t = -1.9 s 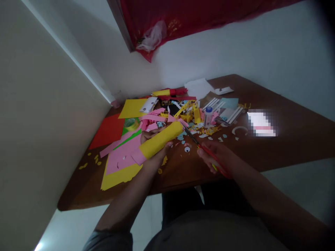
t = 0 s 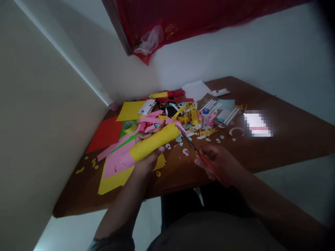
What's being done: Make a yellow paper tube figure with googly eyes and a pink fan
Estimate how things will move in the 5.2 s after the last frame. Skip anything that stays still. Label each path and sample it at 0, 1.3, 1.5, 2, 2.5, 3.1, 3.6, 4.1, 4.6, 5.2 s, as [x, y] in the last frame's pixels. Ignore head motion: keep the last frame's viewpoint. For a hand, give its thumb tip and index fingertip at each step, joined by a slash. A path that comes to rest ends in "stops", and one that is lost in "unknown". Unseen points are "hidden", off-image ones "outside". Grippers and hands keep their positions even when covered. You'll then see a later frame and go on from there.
yellow and pink paper tube: [154, 142] [154, 141] [155, 142] [154, 141] [155, 144] [156, 145] [159, 148] [159, 142] [159, 136] [157, 138]
scissors with red and yellow handles: [203, 158] [194, 160] [197, 162] [198, 161] [202, 161] [203, 159] [207, 159] [205, 158] [196, 154] [198, 154]
left hand: [166, 147]/[150, 139] [157, 142]/[157, 131] [160, 145]/[158, 134] [162, 144]/[158, 132] [164, 148]/[156, 132] [164, 150]/[155, 133] [170, 154]/[157, 138] unknown
right hand: [188, 163]/[203, 163] [182, 166]/[196, 166] [184, 167]/[195, 164] [185, 167]/[198, 166] [189, 167]/[202, 164] [189, 167]/[203, 164] [194, 164]/[206, 165] [192, 164]/[204, 164] [186, 160]/[198, 157] [189, 164]/[201, 157]

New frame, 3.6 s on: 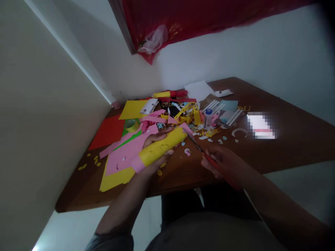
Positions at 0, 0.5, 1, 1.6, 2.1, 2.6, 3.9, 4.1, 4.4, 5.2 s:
yellow and pink paper tube: [161, 146] [161, 140] [161, 135] [160, 136] [159, 136] [159, 136] [159, 133] [153, 132] [158, 139] [159, 142]
scissors with red and yellow handles: [209, 159] [208, 158] [198, 153] [201, 154] [200, 155] [199, 156] [199, 153] [202, 153] [200, 147] [196, 146]
right hand: [196, 163]/[208, 165] [195, 164]/[206, 165] [188, 160]/[200, 157] [191, 163]/[204, 157] [189, 164]/[205, 163] [189, 163]/[204, 165] [192, 163]/[201, 147] [194, 162]/[203, 147] [193, 156]/[201, 143] [191, 152]/[200, 143]

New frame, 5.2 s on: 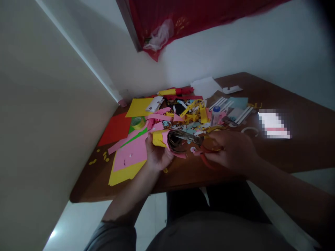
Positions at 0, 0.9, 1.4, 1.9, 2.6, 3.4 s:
yellow and pink paper tube: [165, 139] [170, 157] [170, 154] [171, 152] [173, 152] [170, 150]
scissors with red and yellow handles: [203, 144] [213, 146] [219, 147] [216, 148] [218, 149] [210, 148]
left hand: [150, 133]/[164, 131] [149, 151]/[164, 143] [153, 144]/[166, 142] [155, 137]/[166, 140] [160, 138]/[171, 142] [152, 142]/[168, 137]

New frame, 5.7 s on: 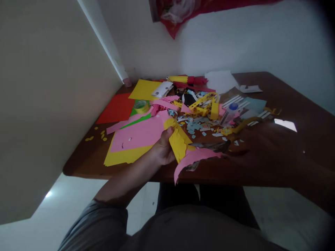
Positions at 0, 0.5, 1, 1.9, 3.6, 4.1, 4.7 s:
yellow and pink paper tube: [179, 142] [181, 142] [183, 142] [185, 143] [187, 144] [186, 142] [169, 126]
scissors with red and yellow handles: hidden [226, 146] [222, 147] [220, 148] hidden [215, 152] [219, 149]

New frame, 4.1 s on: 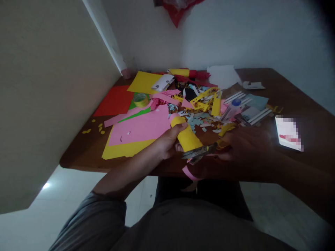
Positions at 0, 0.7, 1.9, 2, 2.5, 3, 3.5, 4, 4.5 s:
yellow and pink paper tube: [186, 137] [169, 120] [173, 114] stops
scissors with red and yellow handles: [215, 148] [219, 145] [211, 138] [213, 139] [214, 139] [214, 140] [215, 144] stops
left hand: [187, 123]/[190, 129] [166, 107]/[167, 111] [166, 111]/[170, 105] [166, 110]/[170, 105] [164, 110]/[168, 105] [167, 110]/[167, 103] [166, 115]/[166, 104] [165, 114]/[167, 107] [166, 118]/[167, 106]
right hand: [210, 151]/[227, 147] [208, 150]/[215, 144] [204, 142]/[217, 144] [205, 143]/[218, 144] [209, 145]/[220, 141] [204, 146]/[222, 152] [205, 150]/[223, 153] [203, 150]/[222, 155] [205, 150]/[221, 155]

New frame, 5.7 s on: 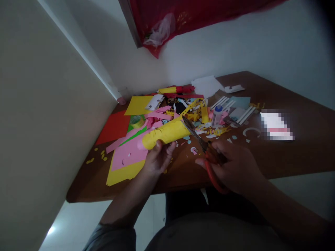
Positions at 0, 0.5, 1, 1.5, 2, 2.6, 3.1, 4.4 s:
scissors with red and yellow handles: [207, 151] [207, 151] [213, 143] [205, 143] [205, 138] [203, 139] [203, 138] [207, 144]
left hand: [159, 137]/[157, 126] [160, 138]/[158, 127] [152, 131]/[158, 125] [149, 127]/[168, 125] [151, 128]/[172, 125] [153, 128]/[176, 128] [153, 128]/[173, 127] [158, 130]/[169, 126]
right hand: [196, 158]/[219, 162] [196, 158]/[217, 162] [201, 151]/[217, 152] [201, 151]/[208, 137] [204, 143]/[209, 129] [203, 141]/[206, 129] [205, 141]/[210, 132] [198, 151]/[222, 153]

